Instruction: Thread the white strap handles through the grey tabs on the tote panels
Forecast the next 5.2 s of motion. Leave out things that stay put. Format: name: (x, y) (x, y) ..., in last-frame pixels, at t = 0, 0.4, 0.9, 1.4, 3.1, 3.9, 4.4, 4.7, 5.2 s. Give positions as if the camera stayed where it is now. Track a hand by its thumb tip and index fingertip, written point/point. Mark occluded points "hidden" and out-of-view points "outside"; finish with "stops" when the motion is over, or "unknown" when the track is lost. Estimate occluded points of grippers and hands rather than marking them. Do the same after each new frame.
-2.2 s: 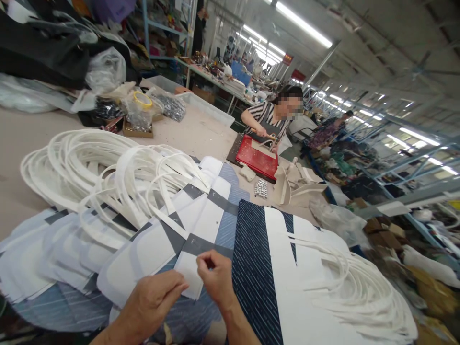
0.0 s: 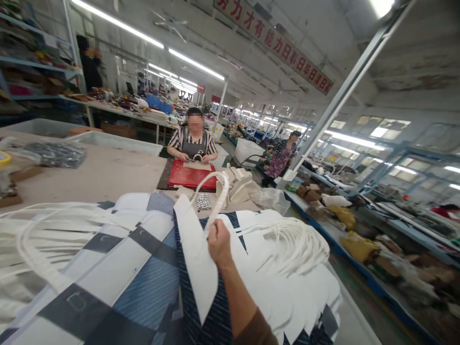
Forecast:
blue and white tote panel: (198, 268) (227, 273) (227, 273) (227, 273) (227, 273) hidden hidden hidden hidden
blue and white tote panel: (122, 283) (122, 283) (122, 283) (122, 283) (130, 291) (236, 267) stops
right hand: (213, 227)/(208, 228) (281, 254)/(282, 251) outside (107, 328)/(98, 339) (82, 272)/(78, 276) unknown

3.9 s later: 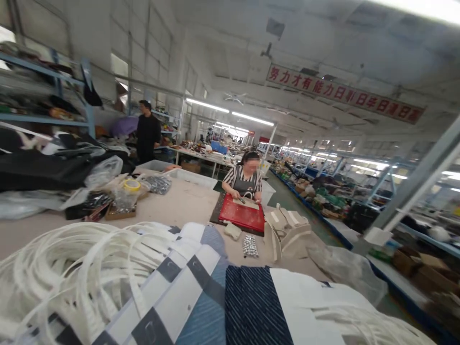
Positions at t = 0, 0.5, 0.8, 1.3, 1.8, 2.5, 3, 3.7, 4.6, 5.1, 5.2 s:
blue and white tote panel: (190, 307) (190, 307) (190, 307) (190, 307) (190, 307) outside (273, 323) outside stops

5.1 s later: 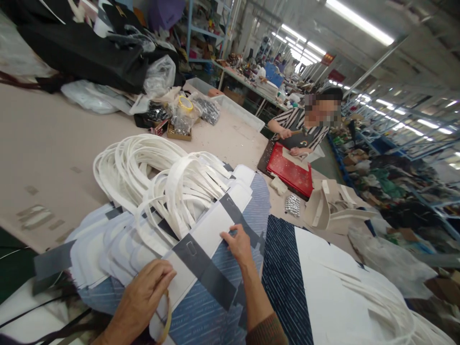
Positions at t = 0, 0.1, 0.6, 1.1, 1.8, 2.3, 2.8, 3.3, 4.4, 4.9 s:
long strip of adhesive tape: (167, 316) (165, 316) (190, 331) (230, 337) outside outside (173, 317) (163, 314) (221, 319) outside
blue and white tote panel: (212, 257) (212, 257) (223, 261) (332, 331) (320, 305) (320, 305) (320, 305) (320, 305) hidden hidden
blue and white tote panel: hidden hidden hidden (215, 256) (215, 256) (215, 256) (215, 256) (215, 256) (316, 309) (323, 305)
left hand: (173, 275)/(171, 278) (167, 275)/(165, 276) (185, 313)/(187, 315) outside outside (218, 307)/(210, 324) (190, 271)/(186, 278) (183, 268)/(181, 271) (224, 332)/(204, 336) outside
right hand: (224, 234)/(229, 232) (225, 234)/(233, 234) (210, 242)/(206, 242) (391, 332)/(379, 320) outside (226, 295)/(221, 300) (235, 226)/(232, 228) (231, 226)/(239, 226) (382, 313)/(365, 300) (293, 340)/(285, 319)

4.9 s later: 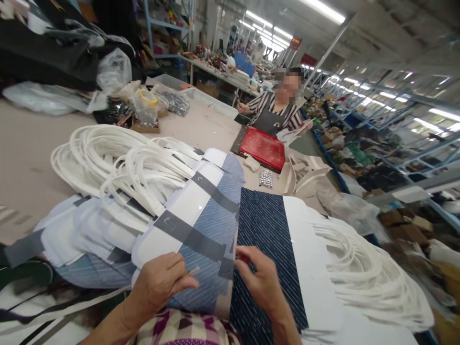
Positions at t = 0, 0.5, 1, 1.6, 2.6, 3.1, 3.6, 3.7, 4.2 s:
long strip of adhesive tape: (101, 299) (72, 306) hidden hidden hidden (178, 254) (64, 297) (56, 296) hidden
blue and white tote panel: (188, 235) (188, 235) (188, 235) (188, 235) (261, 236) (266, 241) stops
left hand: (196, 282)/(179, 283) (177, 263)/(174, 269) (156, 240)/(161, 242) (146, 239)/(152, 241) unknown
right hand: (244, 261)/(240, 251) (186, 263)/(179, 268) (201, 206)/(200, 210) (201, 208)/(210, 206) (288, 221)/(283, 220) (272, 243)/(270, 238) (177, 260)/(171, 260) (176, 254)/(169, 255) (201, 213)/(198, 215)

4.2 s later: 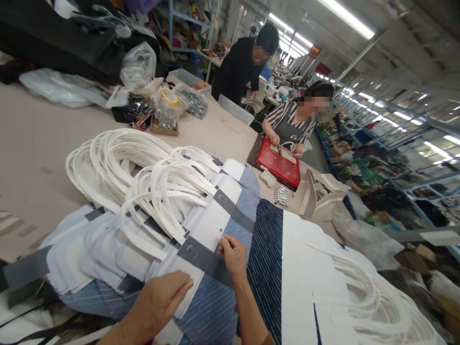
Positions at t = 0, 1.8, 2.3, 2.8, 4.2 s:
blue and white tote panel: (208, 261) (243, 225) (294, 285) stops
right hand: (222, 238)/(217, 239) (260, 241)/(253, 241) (363, 325)/(359, 317) (239, 299)/(234, 289) (222, 228)/(220, 230)

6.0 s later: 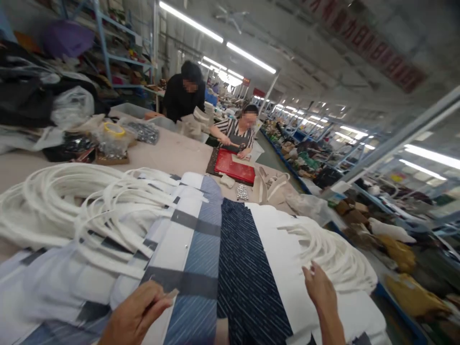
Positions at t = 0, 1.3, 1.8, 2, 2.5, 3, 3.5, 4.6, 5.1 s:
long strip of adhesive tape: hidden hidden hidden hidden hidden (160, 303) outside hidden (105, 320)
blue and white tote panel: (183, 268) (183, 268) (183, 268) (171, 270) (191, 260) (269, 269) (265, 266) stops
right hand: (299, 264)/(299, 261) (185, 242)/(187, 248) (186, 245)/(192, 243) (149, 260)/(153, 256) (180, 244)/(176, 246) (307, 260)/(310, 262) (164, 307)/(157, 303) (189, 240)/(189, 245) (189, 239)/(188, 243)

